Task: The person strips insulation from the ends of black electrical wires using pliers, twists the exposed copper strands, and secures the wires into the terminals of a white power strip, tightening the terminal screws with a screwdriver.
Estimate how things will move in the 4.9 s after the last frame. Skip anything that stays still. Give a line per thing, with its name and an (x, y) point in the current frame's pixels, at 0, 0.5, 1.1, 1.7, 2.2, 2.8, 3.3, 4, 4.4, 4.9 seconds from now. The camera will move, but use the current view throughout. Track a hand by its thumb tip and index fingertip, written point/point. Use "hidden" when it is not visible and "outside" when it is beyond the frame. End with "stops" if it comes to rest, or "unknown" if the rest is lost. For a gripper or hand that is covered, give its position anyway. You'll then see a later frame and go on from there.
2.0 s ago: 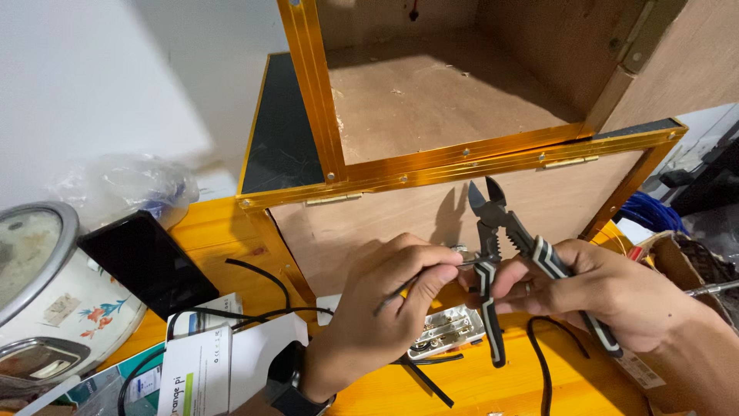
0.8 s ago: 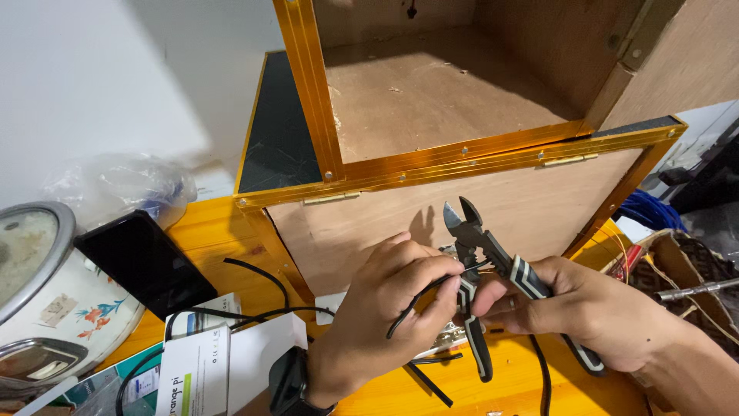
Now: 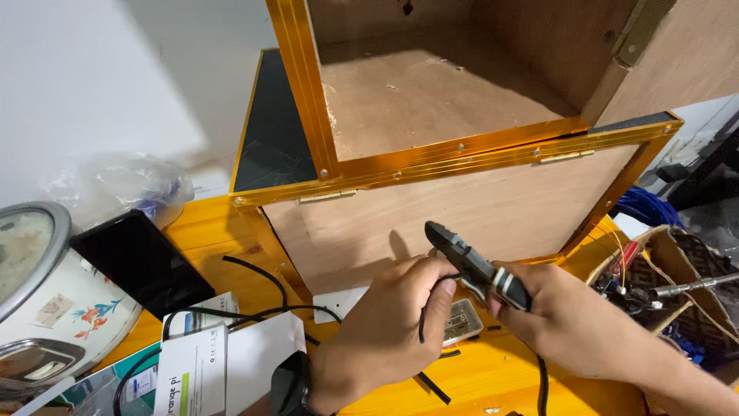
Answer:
black and grey wire-stripping pliers: (476, 269) (473, 278) (495, 237) (481, 248) (476, 256) (477, 268) (475, 272) (470, 278) (505, 243) (545, 285)
short black wire pieces: (427, 300) (429, 321) (412, 258) (420, 242) (438, 271) (444, 275) (449, 286) (443, 291) (418, 279) (419, 244)
left hand: (455, 291)/(461, 279) (463, 314)/(445, 300) (418, 314)/(423, 257) (427, 268)/(422, 260) (453, 282)/(443, 269) (456, 287)/(446, 267) (458, 302)/(456, 278) (466, 308)/(441, 292) (452, 276)/(449, 282) (423, 251)/(428, 255)
right hand: (506, 314)/(499, 311) (496, 353)/(499, 343) (524, 318)/(486, 292) (524, 320)/(473, 261) (518, 327)/(466, 243) (509, 328)/(464, 249) (492, 326)/(458, 276) (499, 345)/(454, 284) (507, 334)/(468, 279) (568, 331)/(533, 266)

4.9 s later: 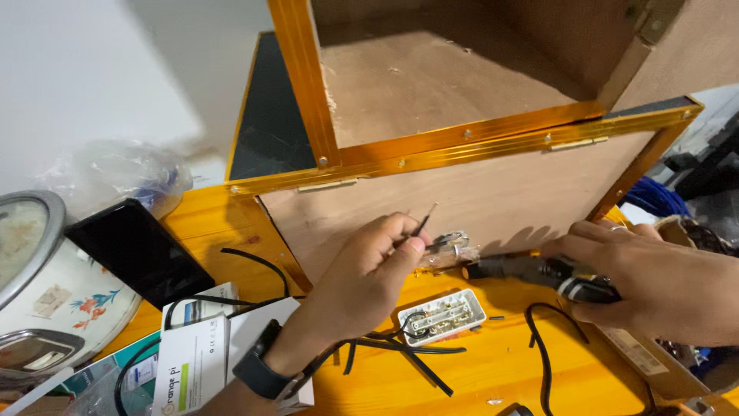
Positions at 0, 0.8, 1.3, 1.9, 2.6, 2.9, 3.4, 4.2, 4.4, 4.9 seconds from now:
black and grey wire-stripping pliers: (548, 274) (535, 269) (615, 280) stops
short black wire pieces: (416, 232) (408, 267) (399, 253) (409, 256) (413, 263) (410, 264) (415, 258) (410, 257) (407, 275) (406, 282)
left hand: (420, 240)/(426, 244) (408, 283)/(409, 284) (402, 270)/(401, 257) (410, 271)/(415, 260) (418, 278)/(422, 267) (418, 275)/(417, 275) (419, 271)/(431, 270) (440, 266)/(443, 268) (435, 255)/(438, 265) (427, 245)/(439, 247)
right hand: (571, 320)/(536, 254) (529, 285)/(510, 239) (478, 327)/(437, 299) (447, 287)/(422, 271) (444, 299)/(429, 278) (437, 305)/(425, 290) (446, 302)/(425, 279) (462, 251)/(446, 248) (458, 247)/(445, 251) (464, 247)/(448, 248)

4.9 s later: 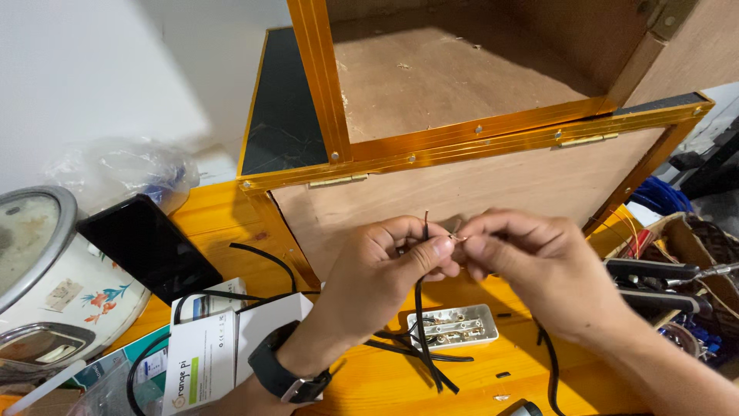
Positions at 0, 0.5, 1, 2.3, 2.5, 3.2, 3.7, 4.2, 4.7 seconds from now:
short black wire pieces: (419, 280) (418, 283) (417, 287) (406, 279) (404, 280) (413, 264) (419, 253) hidden hidden
left hand: (441, 243)/(452, 246) (444, 245)/(453, 242) (447, 249)/(455, 249) (445, 262)/(455, 276) (447, 262)/(451, 279) (445, 271)/(451, 270) (441, 261)/(438, 259) (447, 263)/(451, 261) (466, 284)/(462, 276)
right hand: (477, 246)/(460, 247) (491, 229)/(480, 228) (477, 238)/(479, 215) (468, 282)/(463, 248) (480, 285)/(463, 247) (468, 263)/(474, 276) (472, 278)/(457, 250) (471, 252)/(462, 262) (477, 266)/(470, 276)

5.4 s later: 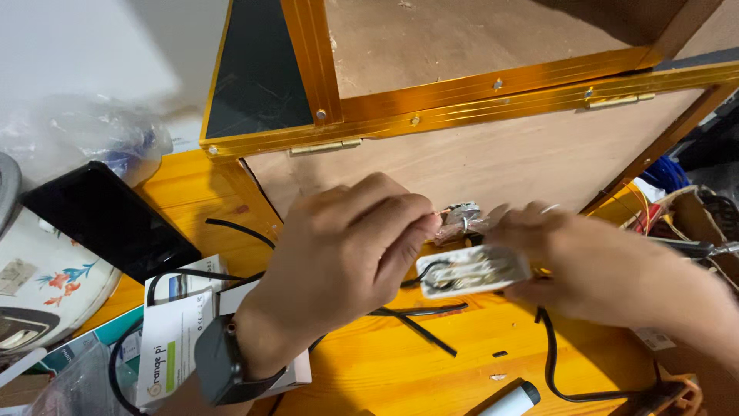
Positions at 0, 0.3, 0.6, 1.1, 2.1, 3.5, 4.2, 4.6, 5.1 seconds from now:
black and grey wire-stripping pliers: (676, 247) (676, 247) (676, 247) (657, 212) hidden (591, 270) stops
short black wire pieces: (436, 216) (438, 212) (439, 217) (435, 218) (439, 225) (338, 182) (319, 184) (315, 177) (335, 194)
white power strip base with brass terminals: (473, 272) (474, 282) (448, 304) stops
white power strip cover: hidden hidden hidden hidden hidden (358, 267) (353, 276) (385, 233) (342, 301)
left hand: (436, 225)/(425, 219) (438, 225)/(429, 217) (437, 225)/(429, 218) (440, 229)/(429, 218) (446, 237)/(434, 225) (374, 177)/(370, 173) (357, 180)/(353, 170) (354, 174)/(350, 163) (372, 197)/(362, 186)
right hand: (518, 297)/(485, 242) (516, 312)/(487, 254) (522, 281)/(507, 224) (636, 252)/(629, 218) (554, 252)/(528, 219) (414, 303)/(395, 278) (371, 292)/(365, 266) (432, 242)/(416, 216) (368, 322)/(368, 305)

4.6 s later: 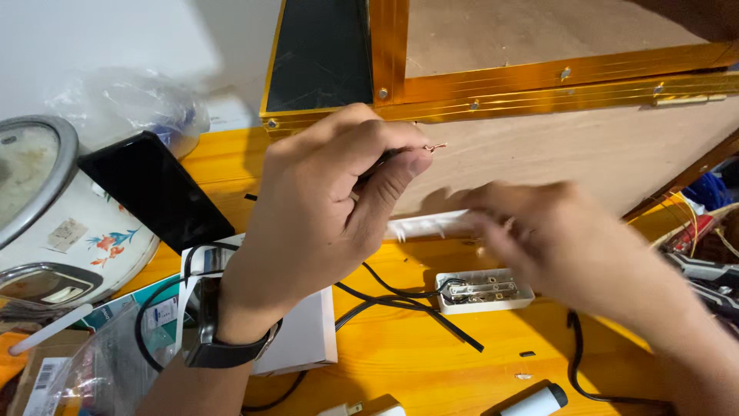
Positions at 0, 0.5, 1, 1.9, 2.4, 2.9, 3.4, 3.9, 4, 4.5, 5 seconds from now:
short black wire pieces: (387, 158) (401, 178) (410, 191) (459, 269) (467, 274) (508, 271) (500, 251) (502, 261) (503, 263) (504, 272) (487, 275)
white power strip cover: (430, 225) (381, 290) stops
left hand: (429, 158)/(424, 147) (441, 184)/(428, 172) (446, 201)/(438, 188) (506, 242)/(528, 226) (513, 231)/(518, 229) (521, 238)/(519, 226) (507, 217)/(507, 206) (517, 228)/(520, 215) (521, 229)/(520, 216) (526, 240)/(525, 230) (511, 242)/(524, 240)
right hand: (480, 238)/(464, 211) (407, 313)/(408, 296) (427, 273)/(407, 264) (589, 218)/(574, 207) (541, 232)/(530, 208) (540, 227)/(528, 221) (554, 210)/(538, 196) (577, 204)/(561, 189) (572, 207)/(561, 197) (563, 227)/(579, 193) (561, 255)/(556, 210)

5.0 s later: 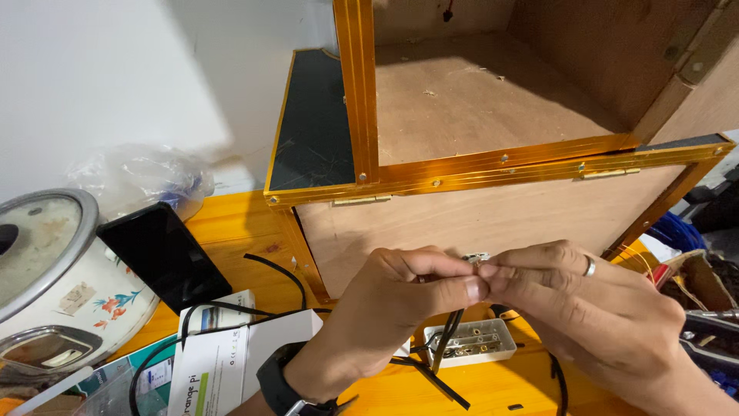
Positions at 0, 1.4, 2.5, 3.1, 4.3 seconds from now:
short black wire pieces: (453, 319) (445, 263) (474, 285) (442, 262) (459, 342)
left hand: (470, 290)/(482, 288) (458, 266)/(454, 271) (466, 271)/(486, 286) (449, 254)/(430, 257) (436, 326)/(446, 321)
right hand: (506, 300)/(496, 264) (485, 293)/(487, 269) (538, 247)/(523, 263) (508, 298)/(482, 277) (517, 333)/(504, 320)

